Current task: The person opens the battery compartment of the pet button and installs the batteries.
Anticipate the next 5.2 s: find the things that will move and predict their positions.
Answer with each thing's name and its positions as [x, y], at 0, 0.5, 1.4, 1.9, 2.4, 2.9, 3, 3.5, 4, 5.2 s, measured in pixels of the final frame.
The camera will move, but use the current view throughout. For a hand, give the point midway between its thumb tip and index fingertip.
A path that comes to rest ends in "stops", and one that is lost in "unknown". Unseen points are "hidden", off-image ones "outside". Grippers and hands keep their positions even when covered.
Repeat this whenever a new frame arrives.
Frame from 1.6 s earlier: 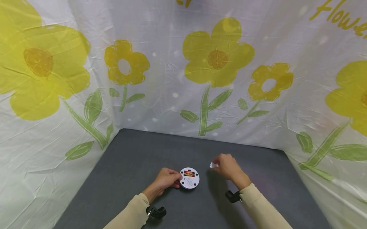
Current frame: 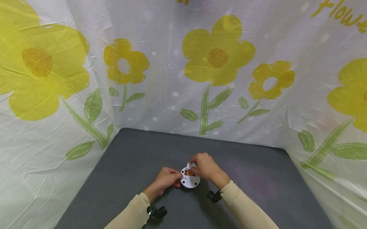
right hand: [187, 165] [186, 168] [185, 170] [186, 169] [188, 168] [190, 168] [190, 167] [190, 169] [190, 168] [199, 174]

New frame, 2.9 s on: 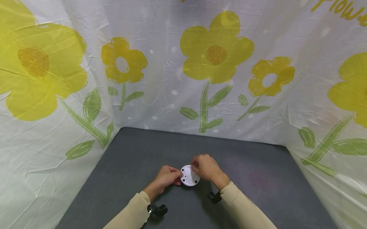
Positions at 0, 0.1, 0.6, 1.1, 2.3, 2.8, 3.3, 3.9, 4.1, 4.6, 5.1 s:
round blue and white pet button: [190, 176] [190, 176] [190, 176] [190, 176] [190, 176] [190, 176] [191, 172] [192, 165] [192, 162] [193, 158] [192, 165]
small white battery cover: [190, 170] [190, 170] [190, 171] [190, 171] [191, 171] [191, 171] [192, 166] [192, 161] [192, 160] hidden hidden
left hand: [180, 175] [180, 175] [180, 176] [180, 176] [180, 175] [180, 175] [181, 169] [181, 158] [181, 158] [182, 159] [183, 165]
right hand: [190, 166] [190, 166] [190, 167] [190, 167] [198, 172] [195, 180] [196, 175] [196, 163] [196, 161] [197, 157] [194, 165]

